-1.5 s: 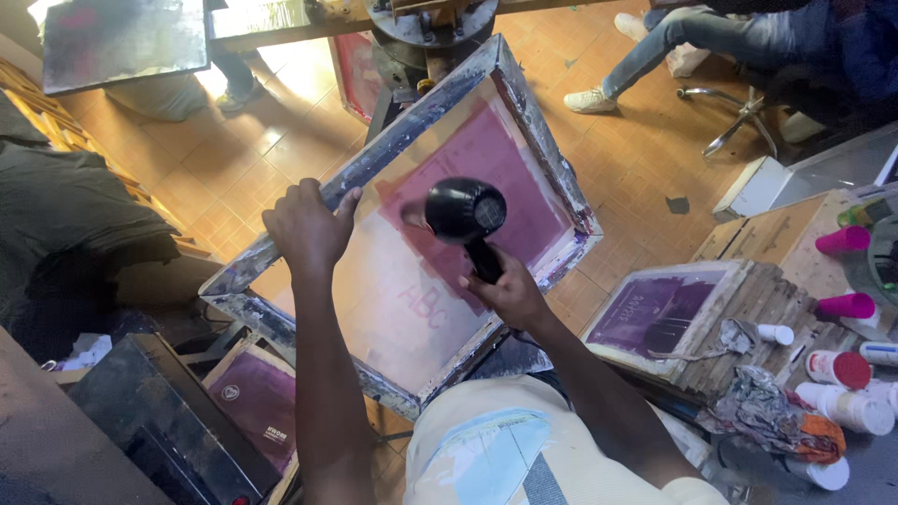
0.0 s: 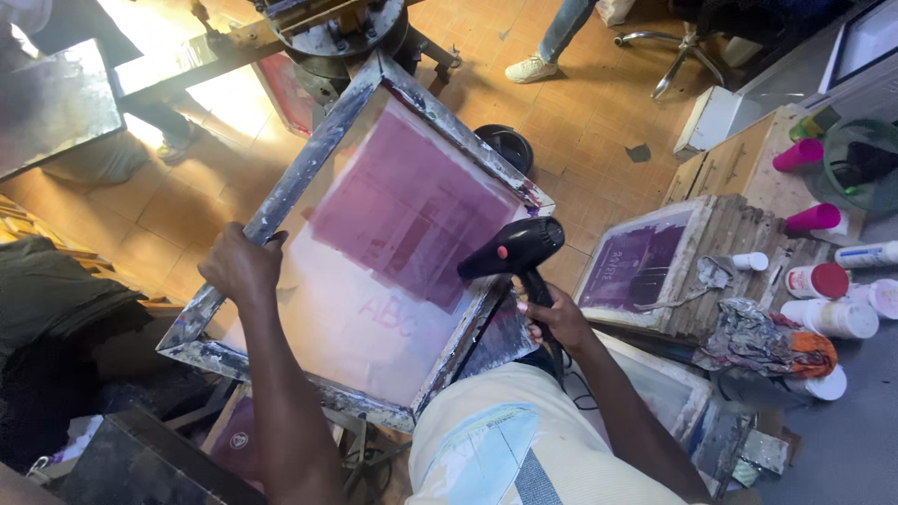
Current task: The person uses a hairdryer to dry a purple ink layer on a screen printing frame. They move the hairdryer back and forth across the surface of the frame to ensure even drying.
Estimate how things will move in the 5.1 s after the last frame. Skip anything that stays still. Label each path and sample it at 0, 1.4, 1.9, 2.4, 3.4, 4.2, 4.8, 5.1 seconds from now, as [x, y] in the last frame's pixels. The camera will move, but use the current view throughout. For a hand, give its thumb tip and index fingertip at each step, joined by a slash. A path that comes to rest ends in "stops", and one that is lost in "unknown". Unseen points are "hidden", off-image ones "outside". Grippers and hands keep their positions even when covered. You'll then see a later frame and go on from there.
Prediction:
black hair dryer: [523, 248] [535, 209] [535, 211] [529, 200] [509, 201] [489, 184] [481, 172] [465, 148]
right hand: [519, 306]/[522, 292] [524, 260]/[525, 254] [519, 266]/[527, 256] [514, 258]/[523, 247] [505, 259]/[512, 245] [486, 241]/[504, 225] [475, 234]/[490, 231] [461, 222]/[476, 212]

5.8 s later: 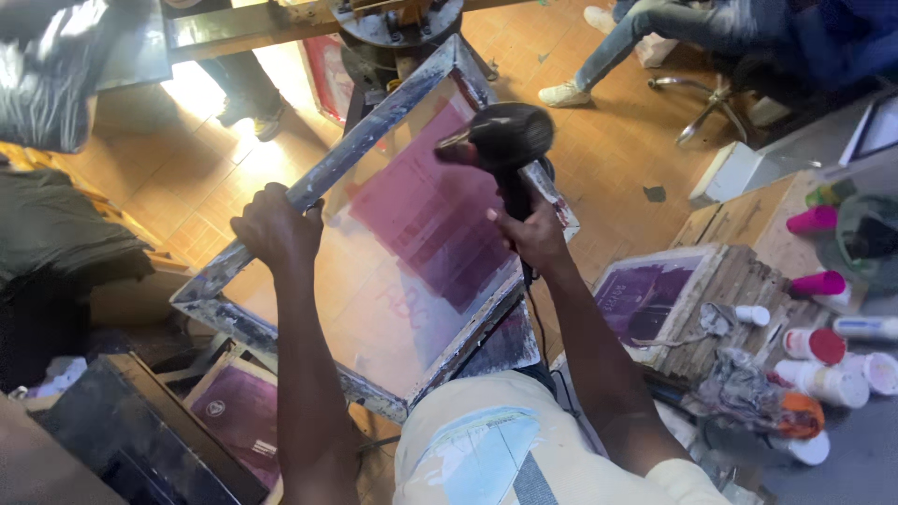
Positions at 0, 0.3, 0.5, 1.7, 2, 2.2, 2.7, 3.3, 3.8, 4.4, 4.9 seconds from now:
black hair dryer: [505, 142] [509, 144] [513, 141] [512, 112] [481, 139] [458, 161] [428, 204] [445, 230] [469, 235] [506, 228] [486, 246]
left hand: [314, 204]/[285, 200] [315, 202]/[286, 199] [314, 203]/[286, 197] [316, 201]/[289, 198] [323, 202]/[286, 198] [319, 177]/[289, 198] [311, 174]/[286, 200] [308, 172]/[287, 197] stops
right hand: [485, 212]/[499, 197] [490, 209]/[501, 207] [491, 207]/[501, 201] [494, 181]/[504, 167] [476, 205]/[488, 198] [453, 232]/[460, 217] [430, 268]/[441, 260] [446, 283]/[457, 280] [469, 285]/[481, 278] [498, 275]/[511, 269] [482, 300]/[497, 298]

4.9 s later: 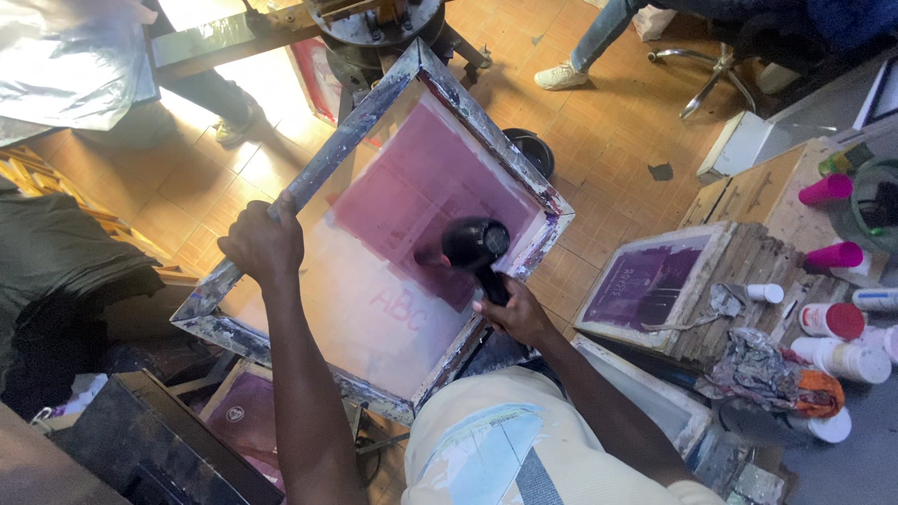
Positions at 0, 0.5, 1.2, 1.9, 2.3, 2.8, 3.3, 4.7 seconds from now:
black hair dryer: [473, 248] [529, 248] [560, 234] [542, 247] [523, 232] [531, 223] [496, 217] [508, 203]
right hand: [473, 304]/[488, 300] [519, 302]/[528, 298] [542, 287]/[548, 279] [527, 298]/[535, 287] [509, 286]/[522, 284] [513, 277]/[525, 279] [490, 274]/[502, 270] [497, 263]/[510, 262]

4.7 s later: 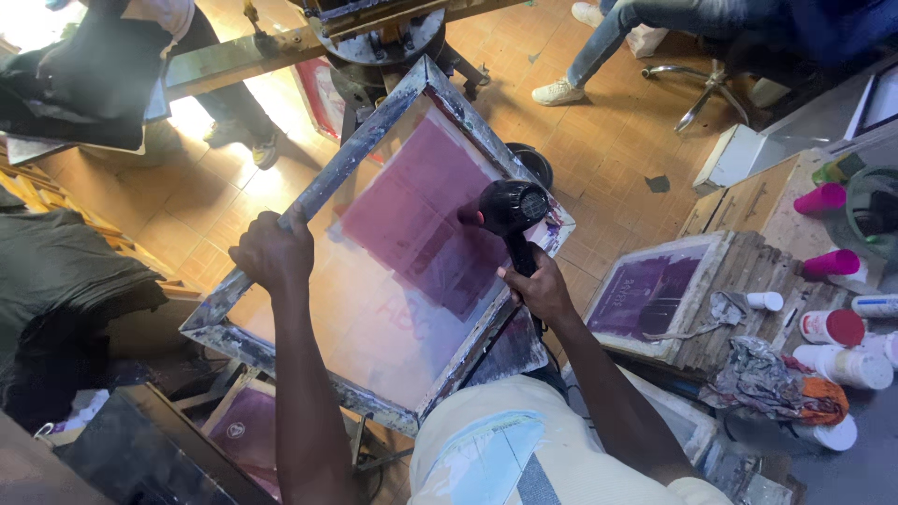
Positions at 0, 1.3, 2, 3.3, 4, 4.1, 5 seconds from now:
black hair dryer: [509, 212] [420, 204] [461, 231] [541, 193] [537, 190] [538, 189] [498, 224]
right hand: [500, 271]/[513, 269] [426, 271]/[429, 257] [458, 291]/[470, 287] [520, 251]/[530, 241] [518, 249]/[531, 246] [517, 247]/[530, 244] [491, 276]/[507, 276]

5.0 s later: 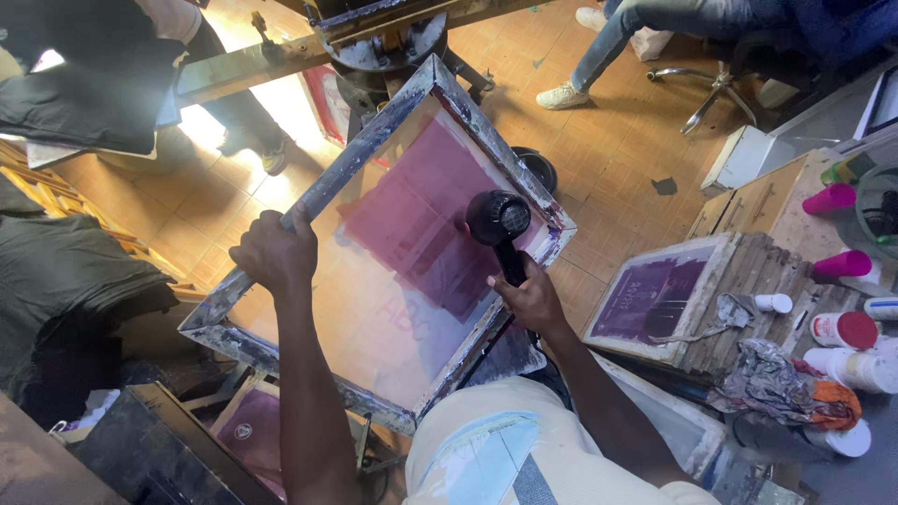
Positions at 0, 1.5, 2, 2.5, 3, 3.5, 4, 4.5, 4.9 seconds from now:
black hair dryer: [497, 223] [511, 234] [523, 228] [531, 208] [534, 227] [521, 252] [498, 286] [556, 225] [533, 209]
right hand: [490, 274]/[506, 274] [501, 292]/[511, 286] [510, 283]/[522, 279] [519, 263]/[527, 255] [524, 281]/[531, 275] [516, 305]/[524, 299] [499, 342]/[510, 333] [538, 280]/[552, 278] [520, 265]/[526, 252]

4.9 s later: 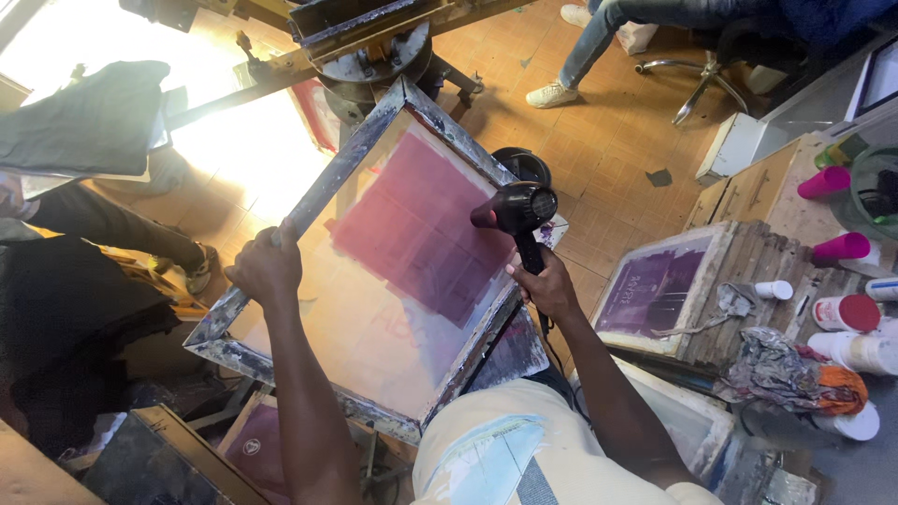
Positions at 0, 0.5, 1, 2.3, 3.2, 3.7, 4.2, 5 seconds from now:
black hair dryer: [521, 212] [547, 240] [500, 213] [509, 254] [507, 253] [522, 214] [430, 189] [441, 127]
right hand: [511, 269]/[516, 255] [537, 291]/[545, 285] [495, 269]/[508, 264] [503, 305]/[515, 303] [504, 307]/[515, 300] [510, 272]/[527, 269] [436, 248]/[449, 228] [448, 196]/[461, 172]

